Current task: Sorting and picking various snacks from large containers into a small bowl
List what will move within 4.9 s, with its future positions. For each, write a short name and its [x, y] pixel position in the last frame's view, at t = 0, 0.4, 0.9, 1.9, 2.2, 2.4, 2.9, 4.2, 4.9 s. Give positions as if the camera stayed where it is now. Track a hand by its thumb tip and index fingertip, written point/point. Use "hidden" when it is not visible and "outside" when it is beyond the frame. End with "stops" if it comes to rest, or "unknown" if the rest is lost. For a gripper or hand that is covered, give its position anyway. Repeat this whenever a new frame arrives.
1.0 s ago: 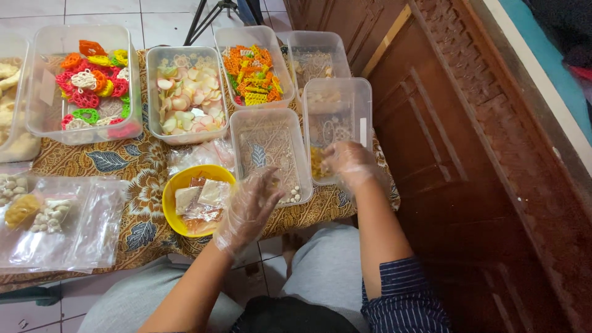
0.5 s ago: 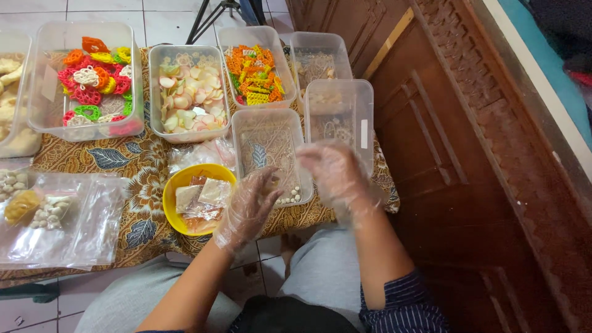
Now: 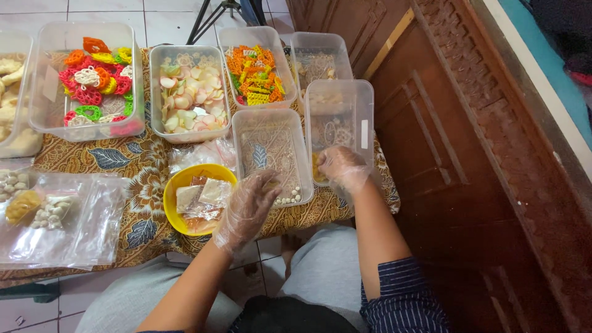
small yellow snack piece: hidden hidden hidden [325, 152] [289, 170] hidden hidden hidden hidden
left hand: [280, 186]/[278, 176] [282, 190]/[278, 170] [284, 190]/[277, 168] [285, 191]/[277, 168] [285, 192]/[278, 168] [280, 184]/[279, 173] [280, 186]/[274, 165] [277, 181]/[270, 164] [276, 182]/[278, 182]
right hand: [318, 174]/[317, 172] [322, 163]/[323, 158] [284, 168]/[292, 173] [328, 148]/[329, 143] [295, 171]/[296, 159] [321, 156]/[319, 141] [324, 167]/[323, 162] [328, 150]/[325, 150] [322, 158]/[327, 149]

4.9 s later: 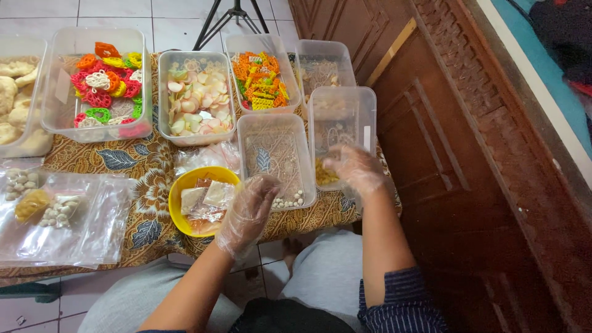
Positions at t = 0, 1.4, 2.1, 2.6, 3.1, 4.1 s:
left hand: [279, 186]/[281, 186] [281, 188]/[282, 185] [285, 196]/[278, 171] [278, 188]/[280, 187] [283, 195]/[275, 170] [284, 194]/[274, 172]
right hand: [325, 163]/[329, 154] [318, 179]/[319, 172] [301, 159]/[301, 153] [319, 176]/[319, 165] [324, 157]/[328, 148] [323, 170]/[323, 167]

